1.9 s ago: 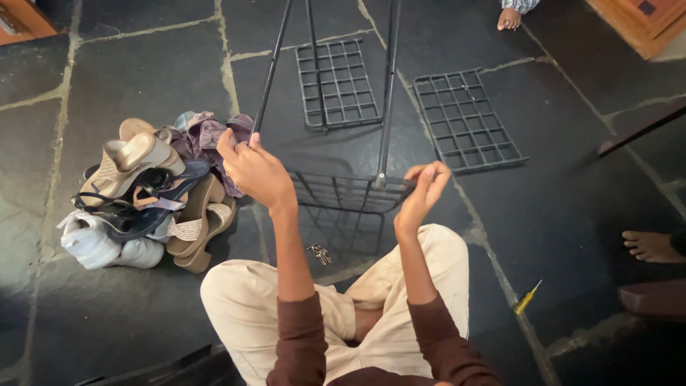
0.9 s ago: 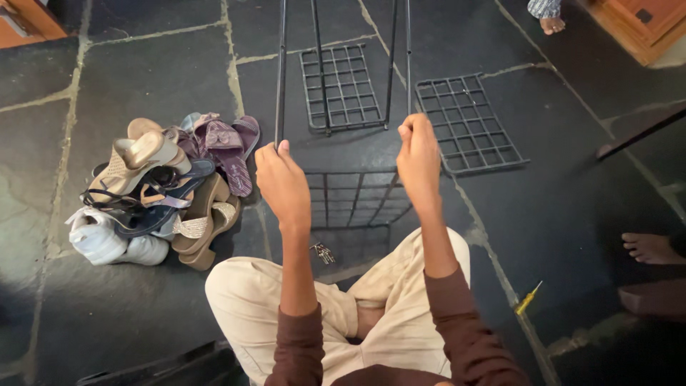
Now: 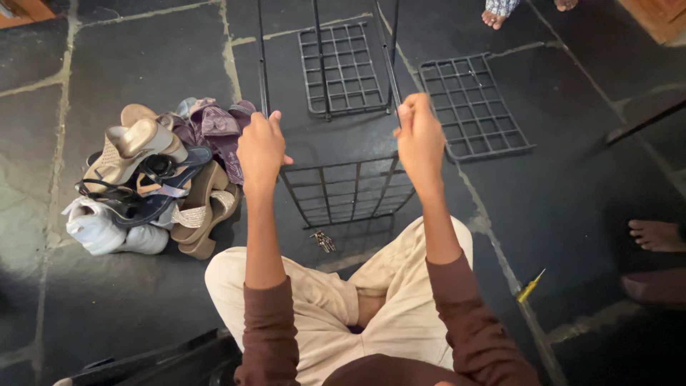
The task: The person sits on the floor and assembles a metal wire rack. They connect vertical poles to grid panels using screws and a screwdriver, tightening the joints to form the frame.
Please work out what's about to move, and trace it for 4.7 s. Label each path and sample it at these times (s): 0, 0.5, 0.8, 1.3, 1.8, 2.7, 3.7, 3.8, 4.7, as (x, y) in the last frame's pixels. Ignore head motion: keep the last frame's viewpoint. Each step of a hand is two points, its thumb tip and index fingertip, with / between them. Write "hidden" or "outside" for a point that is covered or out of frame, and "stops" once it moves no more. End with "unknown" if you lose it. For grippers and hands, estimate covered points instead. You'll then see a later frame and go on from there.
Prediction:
right hand: (404, 108)/(404, 112) (420, 184)/(419, 173) (410, 171)/(407, 167) (406, 167)/(406, 163) (408, 168)/(409, 163) (407, 170)/(405, 159) (407, 170)/(405, 156) (407, 169)/(405, 154) (417, 167)/(408, 166)

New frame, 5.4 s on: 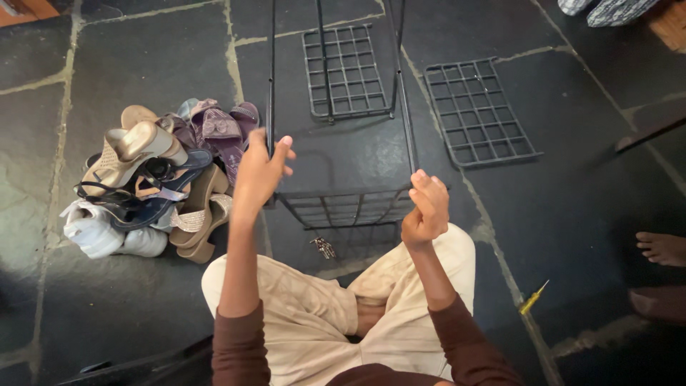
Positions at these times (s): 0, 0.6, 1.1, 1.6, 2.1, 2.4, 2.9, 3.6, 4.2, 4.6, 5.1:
left hand: (287, 140)/(275, 137) (431, 84)/(413, 101) (411, 90)/(402, 97) (412, 89)/(405, 98) (412, 90)/(402, 98) (417, 90)/(400, 96) (431, 118)/(397, 83) (414, 129)/(403, 79) (419, 127)/(409, 73) stops
right hand: (427, 194)/(414, 191) (424, 197)/(413, 195) (435, 204)/(431, 194) (418, 202)/(421, 199) (424, 201)/(430, 191) (415, 189)/(421, 188) (414, 185)/(420, 184) (415, 191)/(415, 187) (426, 187)/(425, 180) stops

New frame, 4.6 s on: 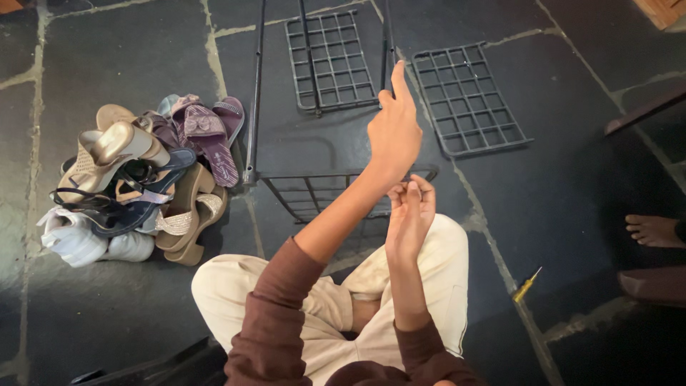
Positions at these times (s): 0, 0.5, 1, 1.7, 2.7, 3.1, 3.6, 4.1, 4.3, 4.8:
right hand: (414, 185)/(413, 178) (409, 183)/(413, 175) (395, 182)/(395, 179) (400, 178)/(403, 178) (398, 177)/(397, 178) (417, 175)/(402, 183) (416, 172)/(407, 160) (407, 177)/(401, 177) (403, 176)/(398, 180) (403, 165)/(395, 166)

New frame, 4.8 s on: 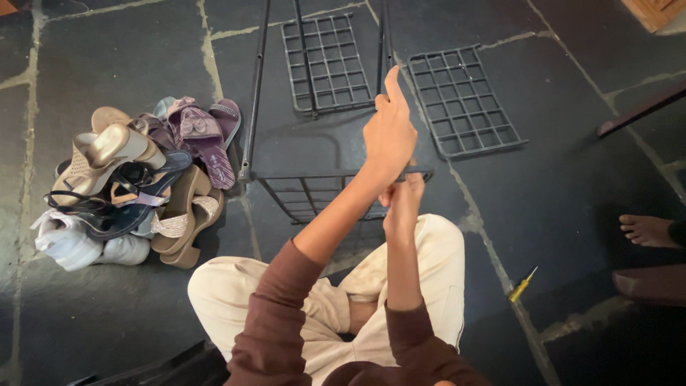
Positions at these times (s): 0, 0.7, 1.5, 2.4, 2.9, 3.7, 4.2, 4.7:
right hand: (399, 167)/(391, 167) (401, 169)/(395, 177) (396, 180)/(394, 173) (395, 181)/(395, 169) (396, 176)/(392, 170) (391, 179)/(394, 171) stops

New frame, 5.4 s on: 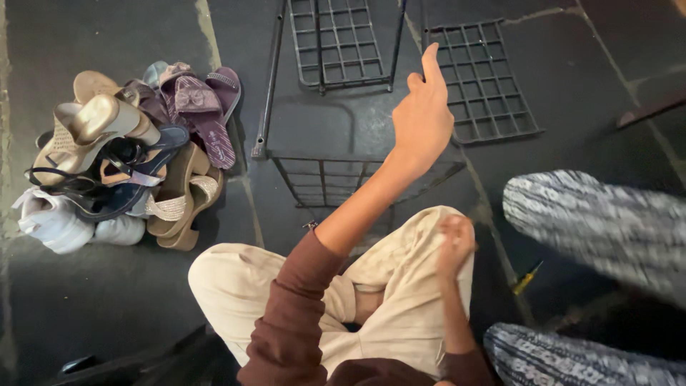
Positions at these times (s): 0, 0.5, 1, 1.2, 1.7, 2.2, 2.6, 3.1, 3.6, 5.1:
yellow screwdriver: (525, 280) (524, 283) (522, 244) (579, 233) (528, 240) (482, 246) (447, 250) (504, 179) (494, 157) (462, 161)
left hand: (433, 107)/(427, 45) (433, 107)/(429, 45) (435, 104)/(430, 50) (435, 105)/(430, 52) (432, 104)/(427, 49) (435, 109)/(428, 48) (441, 97)/(425, 52) (435, 77)/(423, 83) (434, 80)/(421, 84) (431, 84)/(419, 91)
right hand: (456, 220)/(448, 222) (505, 252)/(521, 247) (519, 239)/(535, 232) (545, 215)/(538, 205) outside (421, 327)/(396, 335) (426, 246)/(435, 226) (506, 190)/(506, 170) (500, 157)/(475, 148) (478, 144)/(470, 140)

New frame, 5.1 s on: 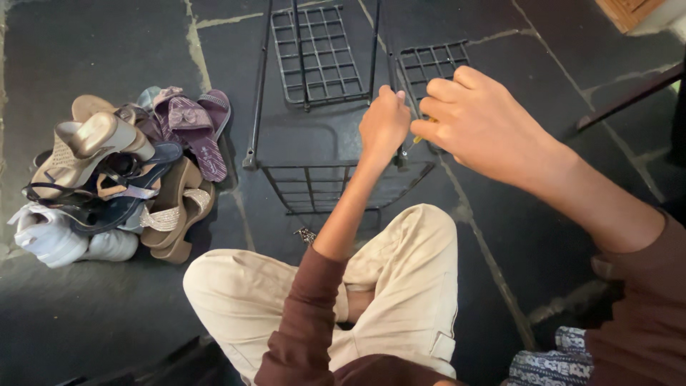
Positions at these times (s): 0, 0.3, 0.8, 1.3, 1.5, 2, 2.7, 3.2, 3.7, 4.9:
black metal wire rack frame: (327, 154) (326, 154) (326, 158) (329, 159) (329, 159) (329, 164) (330, 167) (333, 169) (332, 170) (335, 176)
yellow screwdriver: (419, 137) (422, 138) (419, 139) (417, 144) (419, 145) (426, 149) (421, 153) (423, 145) (426, 142) (423, 159)
left hand: (401, 93)/(391, 100) (386, 130)/(383, 116) (397, 179)/(405, 172) (402, 177)/(401, 173) (403, 176)/(402, 172) (403, 178)/(404, 175) (406, 182)/(407, 180) (408, 183)/(408, 182) (410, 186)/(409, 185) (412, 187)/(412, 179)
right hand: (440, 134)/(432, 131) (443, 136)/(441, 136) (446, 136)/(436, 133) (440, 140)/(440, 139) (448, 141)/(442, 142) (440, 155)/(444, 145) (446, 163)/(445, 160) (447, 154)/(428, 153) (448, 149)/(436, 149) (458, 156)/(443, 152)

